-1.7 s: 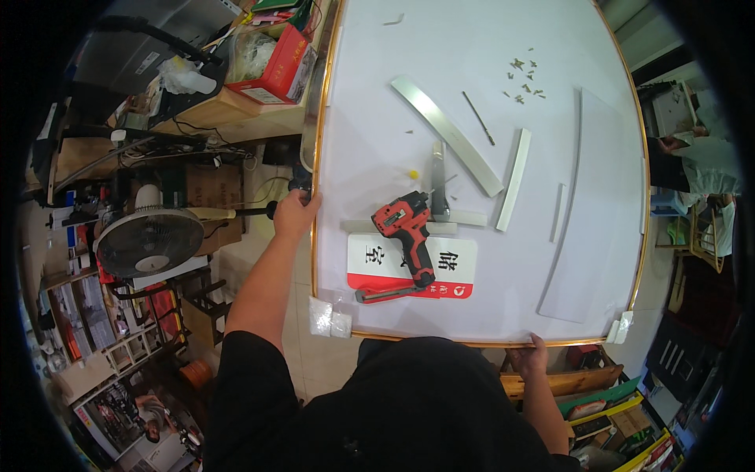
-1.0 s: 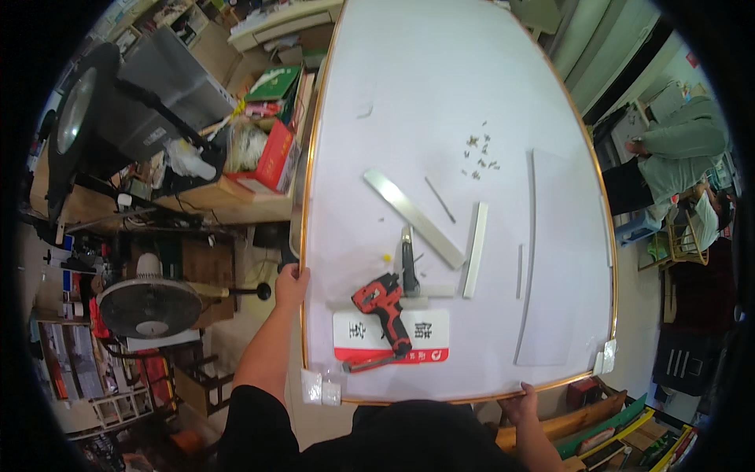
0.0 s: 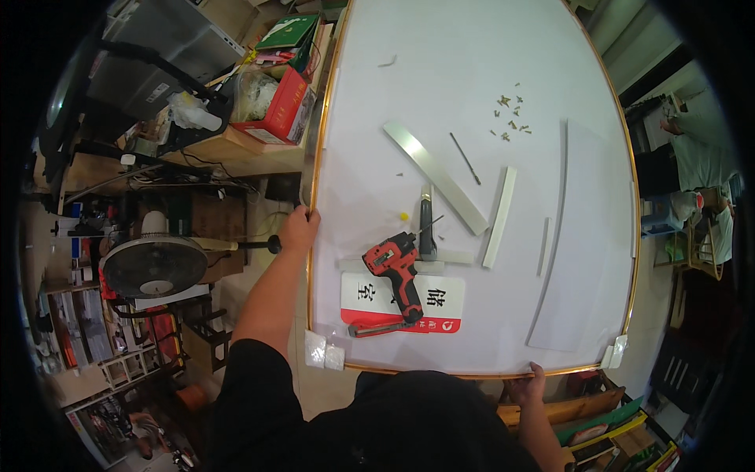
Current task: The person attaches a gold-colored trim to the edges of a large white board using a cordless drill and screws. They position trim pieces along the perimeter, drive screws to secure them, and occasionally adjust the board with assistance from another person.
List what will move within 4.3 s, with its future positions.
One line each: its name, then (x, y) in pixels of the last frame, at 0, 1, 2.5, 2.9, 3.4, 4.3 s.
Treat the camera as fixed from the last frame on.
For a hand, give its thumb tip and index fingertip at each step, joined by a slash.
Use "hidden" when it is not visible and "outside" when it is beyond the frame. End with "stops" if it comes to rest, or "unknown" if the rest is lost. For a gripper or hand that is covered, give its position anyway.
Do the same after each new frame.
wide silver aluminum bar: (436, 175) (436, 175) (418, 168) (402, 167) (398, 178) (387, 201)
red and black cordless drill: (396, 270) (396, 270) (402, 277) (406, 283) stops
black utility knife: (426, 224) (426, 224) (426, 224) (426, 224) (460, 235) (452, 247)
left hand: (315, 211)/(309, 215) (269, 325)/(265, 321) (419, 264)/(406, 237) (423, 234)/(411, 212) (449, 251)/(452, 244) (324, 243)/(315, 232)
right hand: (533, 364)/(524, 360) (510, 378)/(510, 382) (485, 196)/(486, 179) (471, 181)/(467, 166) (466, 189)/(461, 172) (454, 217)/(451, 200)

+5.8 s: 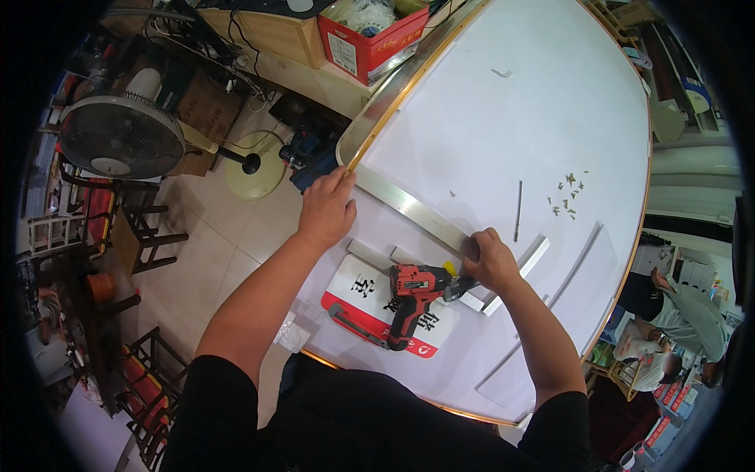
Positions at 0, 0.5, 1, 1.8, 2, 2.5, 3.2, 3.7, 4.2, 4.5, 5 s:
wide silver aluminum bar: (415, 211) (416, 212) (414, 213) (488, 344) (452, 409) (400, 441) (477, 409) (514, 338) (502, 327) (497, 341) (498, 340)
left hand: (350, 203)/(351, 175) (349, 206)/(351, 175) (345, 209)/(347, 178) (255, 262)/(253, 239) (268, 264)/(272, 239) (407, 348)/(421, 332) (330, 315)/(331, 297) (254, 362)/(250, 351) (276, 361)/(272, 352) (276, 367)/(271, 359) (280, 365)/(277, 362)
right hand: (468, 260)/(474, 240) (470, 263)/(474, 243) (470, 265)/(474, 245) (444, 414)/(433, 382) (418, 450)/(406, 418) outside/(393, 447) (481, 436)/(473, 414) (474, 367)/(498, 352) (455, 359)/(485, 345) (452, 375)/(469, 363) (440, 393)/(447, 383)

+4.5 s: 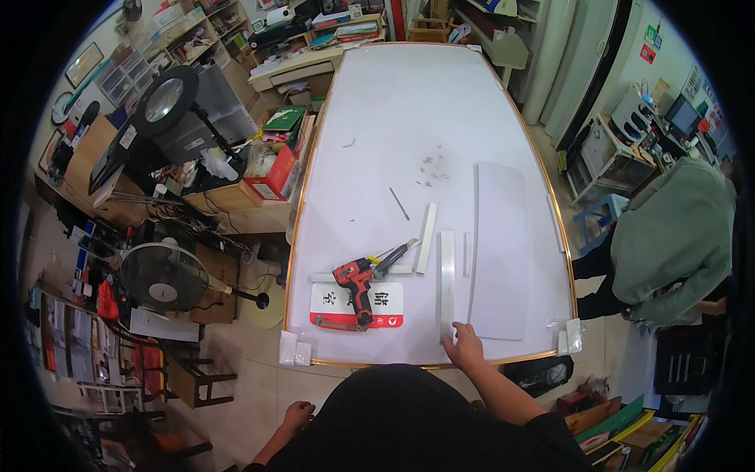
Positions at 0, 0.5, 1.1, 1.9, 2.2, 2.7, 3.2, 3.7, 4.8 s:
left hand: (313, 406)/(311, 405) (315, 401)/(315, 403) (277, 425)/(272, 424) (294, 408)/(291, 408) (293, 395)/(293, 396) (288, 389)/(289, 390) (294, 368)/(293, 370) (290, 382)/(288, 385) (289, 270)/(297, 287)
right hand: (445, 339)/(455, 323) (446, 360)/(450, 351) (419, 402)/(417, 398) (437, 427)/(442, 434) (444, 403)/(448, 409) (441, 407)/(446, 412) (445, 413)/(450, 417) (486, 382)/(476, 390) (525, 359)/(505, 359)

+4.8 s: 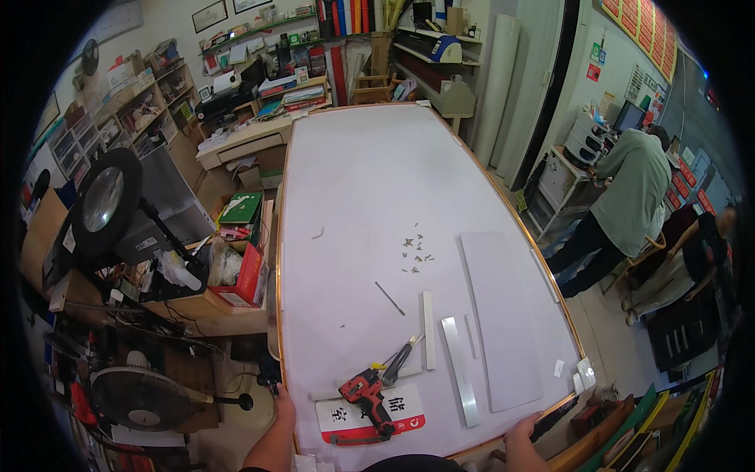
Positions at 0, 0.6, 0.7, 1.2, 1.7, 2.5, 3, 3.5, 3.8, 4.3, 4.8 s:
right hand: (543, 408)/(521, 412) (546, 411)/(526, 414) (543, 413)/(523, 417) (561, 389)/(559, 399) (492, 407)/(490, 416) (536, 418)/(520, 417) stops

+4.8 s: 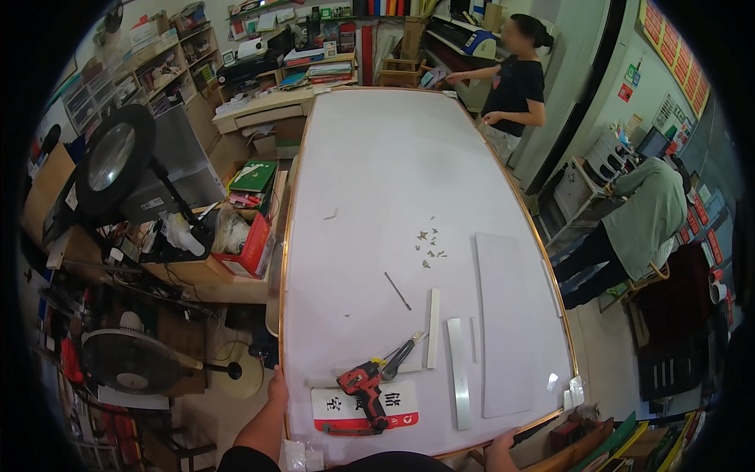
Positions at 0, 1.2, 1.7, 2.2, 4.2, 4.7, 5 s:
large white board with gold trim: (399, 234) (403, 235) (410, 249) (412, 256) (409, 249) stops
left hand: (276, 364)/(287, 376) (275, 368)/(284, 380) (278, 387)/(287, 397) (279, 394)/(288, 403) (289, 322)/(270, 326) (302, 317)/(281, 321) (308, 314)/(293, 314)

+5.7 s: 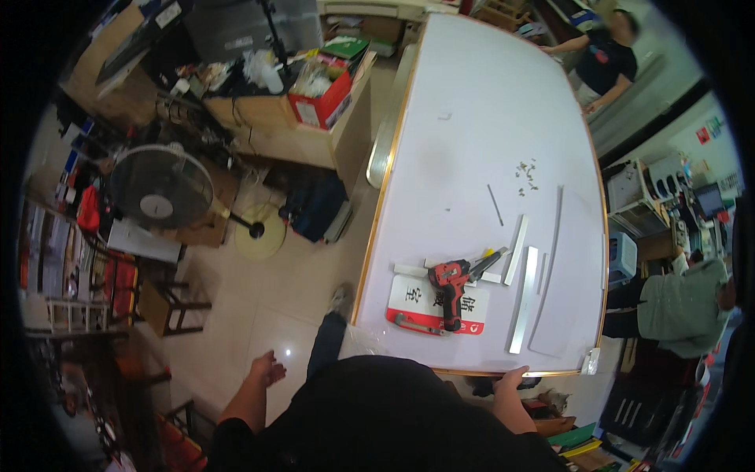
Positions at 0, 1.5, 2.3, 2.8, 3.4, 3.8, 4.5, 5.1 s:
large white board with gold trim: (495, 159) (491, 151) (488, 147) (484, 145) (459, 167) (465, 169) (467, 165) (470, 173)
left hand: (271, 347)/(275, 355) (374, 122)/(367, 139) (396, 83)/(391, 108) (396, 85)/(390, 110) (394, 93)/(388, 98) (394, 94)/(389, 98) (395, 95)/(391, 96) (388, 92)/(386, 95)
right hand: (529, 364)/(512, 366) (445, 388)/(430, 380) (439, 405)/(414, 405) (440, 411)/(413, 413) (446, 212)/(454, 210) (435, 193)/(441, 194) (424, 197)/(430, 199) (424, 197)/(431, 199)

